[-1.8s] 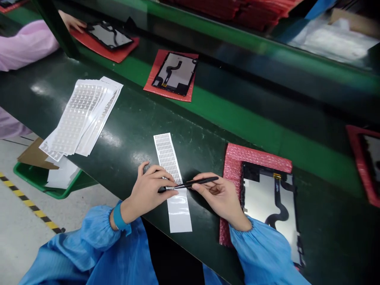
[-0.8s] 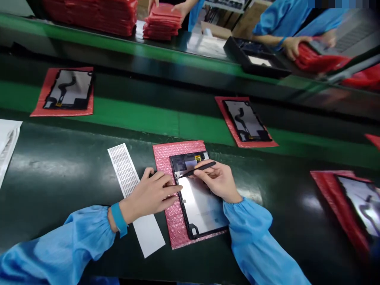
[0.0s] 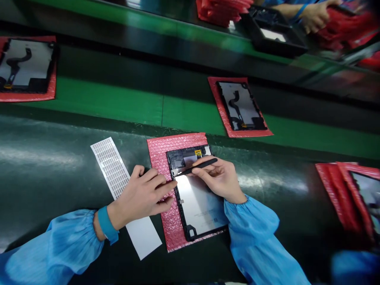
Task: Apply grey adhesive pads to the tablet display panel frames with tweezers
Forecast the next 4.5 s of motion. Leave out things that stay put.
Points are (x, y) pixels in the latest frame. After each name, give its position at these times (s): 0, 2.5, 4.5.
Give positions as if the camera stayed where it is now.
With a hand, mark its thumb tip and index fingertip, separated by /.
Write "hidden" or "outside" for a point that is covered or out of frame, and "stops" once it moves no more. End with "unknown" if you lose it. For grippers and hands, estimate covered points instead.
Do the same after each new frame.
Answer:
tablet display panel: (25, 66) outside (173, 177)
red bubble-wrap sleeve: (25, 70) outside (168, 173)
left hand: (174, 196)/(175, 184) outside outside

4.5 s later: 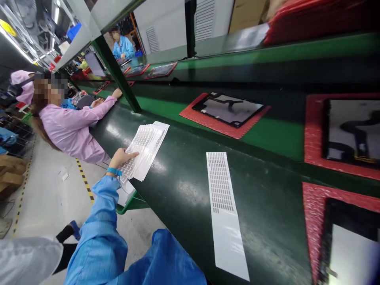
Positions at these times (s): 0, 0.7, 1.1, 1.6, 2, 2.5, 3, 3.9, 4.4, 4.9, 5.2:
black tweezers: hidden outside outside outside (374, 214) (371, 208) (371, 208) (371, 204) (367, 201) outside outside
wide sheet of grey adhesive pads: (137, 150) (281, 209) (247, 208) (262, 243) stops
tablet display panel: (353, 249) (313, 263) (301, 257) outside stops
red bubble-wrap sleeve: (338, 236) (338, 280) (336, 282) outside stops
left hand: (134, 151)/(130, 154) (293, 210)/(274, 181) (250, 205)/(234, 175) (244, 234)/(252, 200) (307, 203)/(301, 190) (307, 204)/(301, 191) (304, 202)/(297, 193) (304, 203)/(302, 186) (302, 203)/(300, 186) outside outside

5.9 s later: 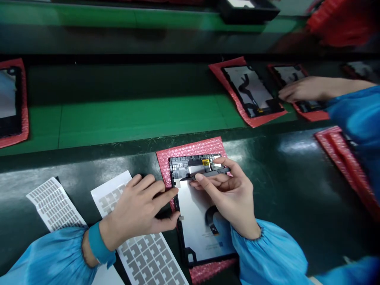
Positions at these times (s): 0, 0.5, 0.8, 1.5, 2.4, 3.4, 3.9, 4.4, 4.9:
black tweezers: (205, 174) (205, 173) (211, 172) outside outside (93, 267) (112, 225) (101, 247) outside
narrow sheet of small adhesive strips: (68, 223) (68, 223) (68, 223) outside outside (51, 271) stops
tablet display panel: (8, 101) (8, 101) (8, 101) (8, 101) (8, 101) (8, 101) outside outside outside
red bubble-wrap sleeve: (13, 104) (13, 104) (13, 104) (13, 104) (13, 104) (13, 104) outside outside outside
left hand: (176, 209)/(176, 192) (185, 224)/(182, 185) (187, 231)/(182, 186) outside/(9, 235) unknown
right hand: (197, 175)/(212, 162) (196, 176)/(212, 162) (208, 173)/(223, 158) outside outside/(153, 274) outside/(95, 258) (96, 236)/(111, 224) (84, 260)/(98, 242) outside

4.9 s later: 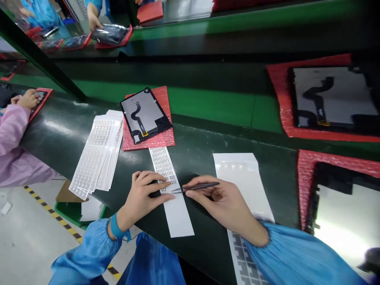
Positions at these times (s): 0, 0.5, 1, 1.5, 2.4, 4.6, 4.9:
black tweezers: (197, 187) (190, 181) (291, 184) outside outside hidden (301, 161)
left hand: (174, 197)/(172, 187) (175, 194)/(170, 189) (186, 206)/(183, 200) (336, 231)/(344, 212) (352, 221)/(352, 196) (252, 167)/(244, 157) (254, 167)/(246, 161)
right hand: (187, 192)/(189, 187) (180, 186)/(183, 181) (273, 183)/(275, 182) outside outside unknown

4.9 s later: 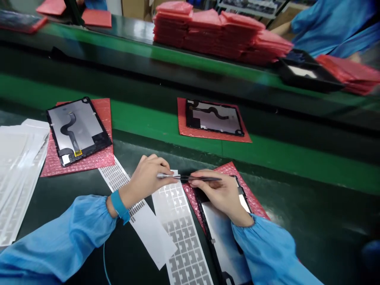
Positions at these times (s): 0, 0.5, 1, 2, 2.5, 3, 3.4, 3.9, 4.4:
black tweezers: (201, 179) (200, 178) (239, 202) (233, 196) (233, 196) (235, 194) (249, 196) (239, 204) (246, 204)
left hand: (177, 184)/(173, 178) (177, 183)/(173, 180) (196, 211)/(199, 206) (209, 231)/(211, 222) (209, 229)/(207, 213) (210, 234)/(211, 208) (200, 235)/(204, 210) (202, 230)/(207, 209) (200, 224)/(208, 209)
right hand: (191, 180)/(190, 176) (190, 180)/(190, 176) (238, 197)/(231, 195) (227, 194)/(235, 182) (226, 194)/(235, 182) (234, 192)/(243, 182) (243, 198)/(240, 190) (234, 204)/(234, 201) (245, 206)/(238, 201)

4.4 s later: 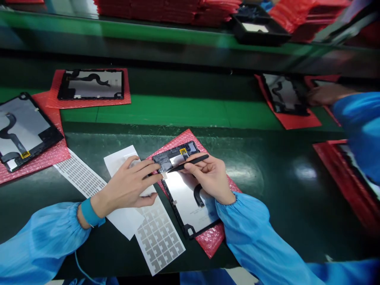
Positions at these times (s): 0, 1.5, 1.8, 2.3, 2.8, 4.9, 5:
black tweezers: (189, 163) (111, 190) (185, 173) (186, 171) (185, 171) hidden hidden
tablet display panel: (25, 131) (25, 131) (25, 131) (25, 131) (25, 131) (34, 142) (31, 141)
red bubble-wrap sleeve: (31, 139) (31, 139) (31, 139) (31, 139) (31, 139) (47, 143) (45, 142)
left hand: (156, 192)/(163, 178) (100, 217)/(97, 209) (137, 204)/(142, 196) (157, 184)/(161, 177) (161, 195)/(160, 193) (39, 174)/(32, 169) (37, 174)/(31, 168)
right hand: (184, 165)/(185, 163) (105, 195)/(115, 190) (178, 176)/(182, 172) (180, 175)/(180, 173) (179, 175)/(178, 173) unknown

